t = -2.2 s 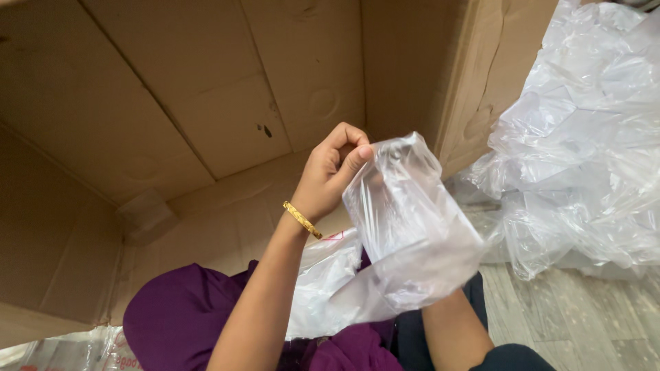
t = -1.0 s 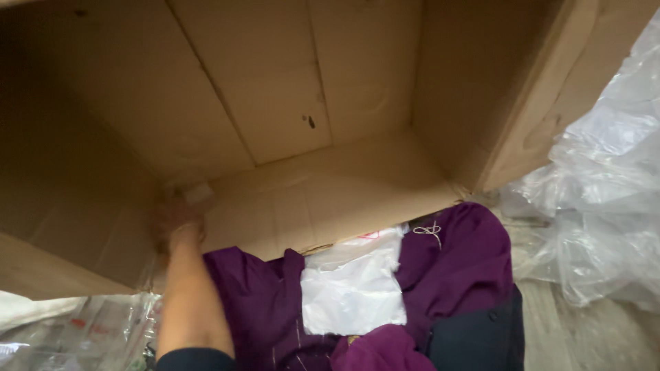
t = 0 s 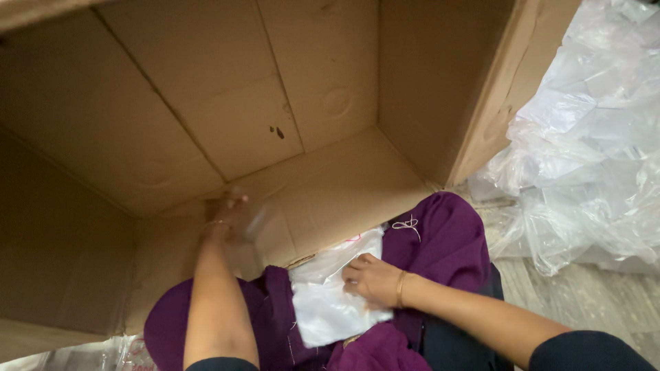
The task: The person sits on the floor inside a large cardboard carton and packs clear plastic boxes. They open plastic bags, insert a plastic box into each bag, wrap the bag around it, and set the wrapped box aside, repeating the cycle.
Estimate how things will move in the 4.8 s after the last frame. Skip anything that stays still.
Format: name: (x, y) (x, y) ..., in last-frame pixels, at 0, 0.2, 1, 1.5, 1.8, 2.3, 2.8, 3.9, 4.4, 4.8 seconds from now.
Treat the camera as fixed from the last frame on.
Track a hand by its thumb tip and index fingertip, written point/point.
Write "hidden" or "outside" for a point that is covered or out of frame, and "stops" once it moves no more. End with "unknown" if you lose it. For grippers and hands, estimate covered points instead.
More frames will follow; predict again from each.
clear plastic box with lid: (243, 218) (274, 217) (446, 245) hidden hidden hidden hidden (453, 246) stops
thin clear plastic bag: hidden (337, 280) (552, 191) (455, 258) (415, 256) (404, 266) (398, 247) (394, 261) (401, 249) (408, 257)
left hand: (255, 204)/(235, 196) (278, 213)/(264, 204) (427, 218)/(414, 199) (420, 171)/(428, 204) (425, 199)/(432, 203) (393, 176)/(414, 180) (400, 178)/(396, 174) (368, 201)/(367, 212) (392, 214)/(396, 209) (384, 229)/(383, 228)
right hand: (363, 304)/(349, 291) (357, 291)/(346, 284) outside (487, 276)/(458, 253) (421, 286)/(407, 268) (443, 192)/(440, 188) (445, 190)/(441, 194) (455, 235)/(447, 247) (453, 211)/(442, 226) (478, 214)/(469, 217)

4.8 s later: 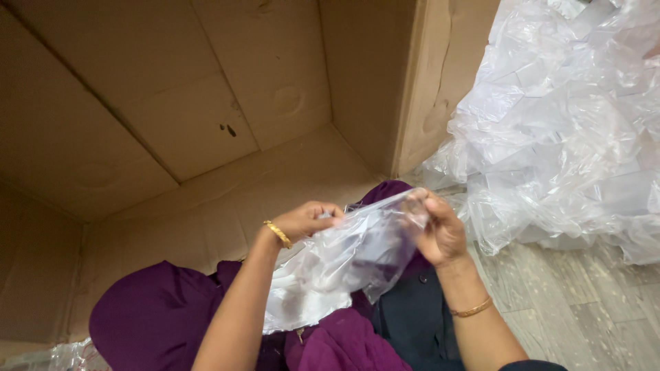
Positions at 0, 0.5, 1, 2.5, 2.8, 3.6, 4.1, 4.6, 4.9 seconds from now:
clear plastic box with lid: (379, 237) (376, 224) (407, 217) hidden hidden hidden hidden hidden hidden
thin clear plastic bag: (361, 247) (372, 240) (392, 234) hidden hidden hidden hidden hidden hidden
large cardboard carton: (209, 136) (209, 136) (209, 136) (202, 129) (200, 126) (206, 141) stops
stack of white plastic bags: (301, 297) (301, 297) (301, 297) (301, 297) (301, 297) (301, 297) (301, 297) (323, 266) (295, 284)
crumpled clear plastic bag: hidden hidden hidden (316, 229) (316, 229) (309, 184) (332, 246) hidden hidden
left hand: (339, 221)/(340, 220) (362, 191)/(370, 195) (371, 183)/(370, 192) (288, 212)/(282, 199) (280, 215)/(277, 204) (241, 178)/(233, 166) (296, 253)/(302, 251) (325, 238)/(331, 226) (328, 183)/(329, 182)
right hand: (423, 202)/(414, 205) (416, 202)/(406, 193) (416, 197)/(408, 193) (474, 88)/(526, 48) (380, 105)/(420, 53) (312, 191)/(304, 164) (318, 294)/(311, 271) (305, 252)/(296, 243) (370, 253)/(363, 202)

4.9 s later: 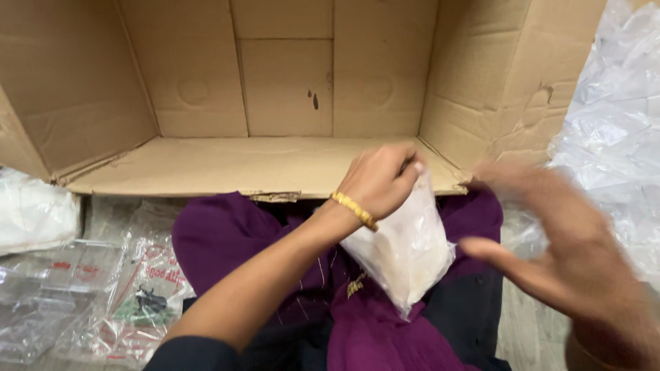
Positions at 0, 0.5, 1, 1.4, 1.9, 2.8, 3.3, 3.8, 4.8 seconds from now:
large cardboard carton: (291, 91) (291, 91) (291, 91) (288, 94) (318, 97) (281, 97) stops
stack of white plastic bags: (404, 242) (528, 319) hidden hidden hidden hidden hidden hidden hidden
clear square plastic lid: hidden hidden hidden hidden hidden (83, 255) (86, 267) (18, 297) (144, 241)
clear plastic box: hidden hidden hidden hidden hidden (98, 275) (22, 344) (40, 326) hidden
left hand: (419, 161)/(417, 161) (586, 196)/(579, 153) (158, 207)/(141, 198) (106, 262)/(78, 262) (55, 310)/(19, 315) (64, 298)/(50, 286) outside (3, 364)/(2, 362) outside

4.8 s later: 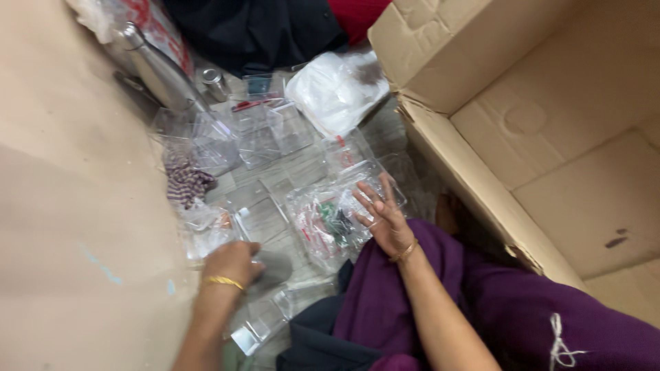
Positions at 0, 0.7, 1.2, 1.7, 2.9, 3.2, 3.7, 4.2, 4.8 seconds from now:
clear packet with red and green print: (328, 220) (344, 215) hidden hidden hidden hidden hidden hidden hidden
clear square plastic lid: (371, 194) (418, 189) (427, 188) (406, 194) (394, 205) (390, 208) (461, 203) (473, 206) (463, 203)
clear plastic box: hidden (261, 220) (261, 220) (254, 217) (370, 204) (398, 199) hidden hidden hidden
clear plastic box: hidden hidden (306, 169) (306, 169) (306, 169) (306, 169) (312, 157) (412, 187) (421, 197)
left hand: (261, 268)/(258, 251) (331, 220)/(317, 196) (386, 253)/(388, 256) (293, 206)/(270, 190) (354, 207)/(348, 185) (383, 180)/(391, 183) (320, 170)/(306, 143) (381, 170)/(405, 154) (367, 159)/(409, 161)
right hand: (379, 205)/(381, 174) (450, 201)/(413, 166) (475, 202)/(418, 165) (447, 200)/(401, 172) (378, 235)/(401, 172) (370, 239)/(407, 166) (465, 220)/(483, 153) (452, 249)/(498, 155) (437, 245)/(496, 151)

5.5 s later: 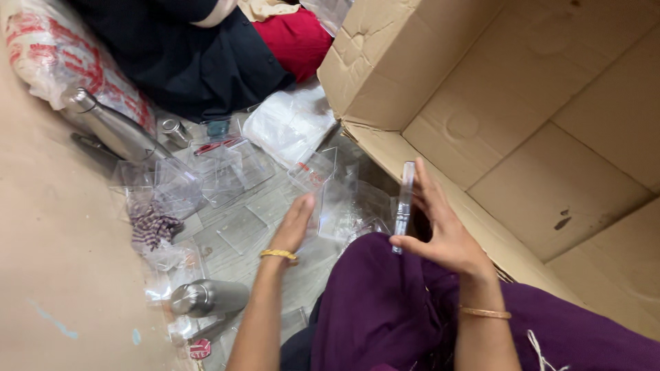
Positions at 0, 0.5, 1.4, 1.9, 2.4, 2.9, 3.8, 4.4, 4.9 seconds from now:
clear square plastic lid: (404, 206) (416, 202) (452, 216) (429, 212) (457, 209) (465, 201) (445, 197) (444, 211) (456, 207)
clear plastic box: (330, 204) (281, 270) (281, 270) (281, 270) hidden hidden hidden hidden hidden
clear plastic box: hidden (231, 187) (376, 226) (388, 223) (359, 217) (286, 260) hidden hidden hidden
clear plastic box: hidden hidden hidden hidden hidden hidden (311, 185) (393, 217) (404, 214)
left hand: (312, 202)/(315, 196) (251, 188)/(243, 188) (334, 210)/(354, 193) (357, 205)/(365, 179) (318, 185)/(369, 185) (311, 221)/(292, 208) (290, 209)/(299, 199) (358, 209)/(342, 166) (397, 239)/(368, 172)
right hand: (390, 242)/(419, 159) (402, 234)/(431, 158) (501, 231)/(439, 166) (467, 229)/(429, 160) (446, 261)/(467, 155) (455, 242)/(481, 147) (451, 222)/(454, 150) (469, 236)/(447, 162) (481, 238)/(458, 162)

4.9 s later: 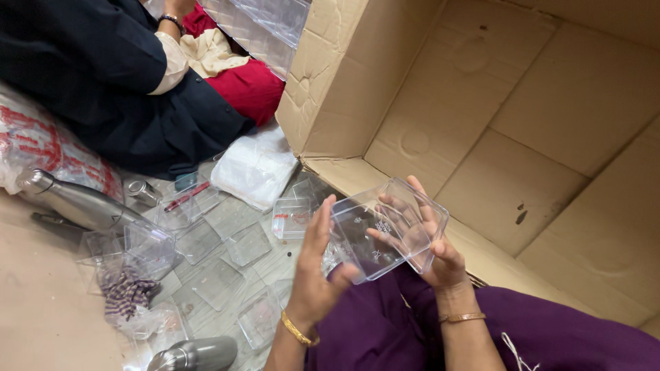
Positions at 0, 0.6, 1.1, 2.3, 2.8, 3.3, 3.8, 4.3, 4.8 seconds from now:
clear square plastic lid: (412, 222) (356, 242) (363, 245) (342, 251) (344, 245) (358, 241) (347, 257) (400, 237) (401, 283)
clear plastic box: (369, 235) (289, 301) (304, 296) hidden hidden hidden hidden hidden hidden
clear plastic box: hidden hidden (265, 315) (311, 276) (275, 264) (295, 282) hidden hidden hidden
clear plastic box: hidden hidden outside outside outside outside (307, 260) (326, 255) (361, 277)
left hand: (360, 263)/(324, 203) (288, 256)/(263, 240) (265, 314)/(248, 289) (277, 259)/(304, 246) (262, 244)/(252, 244) (277, 316)/(263, 285) (269, 237)/(291, 237) (284, 229)/(302, 232) (341, 246)/(346, 243)
right hand: (436, 247)/(409, 179) (375, 247)/(353, 205) (384, 238)/(349, 222) (339, 292)/(348, 203) (340, 288)/(345, 206) (354, 277)/(361, 196) (344, 298)/(349, 209) (391, 268)/(407, 191) (390, 331)/(413, 231)

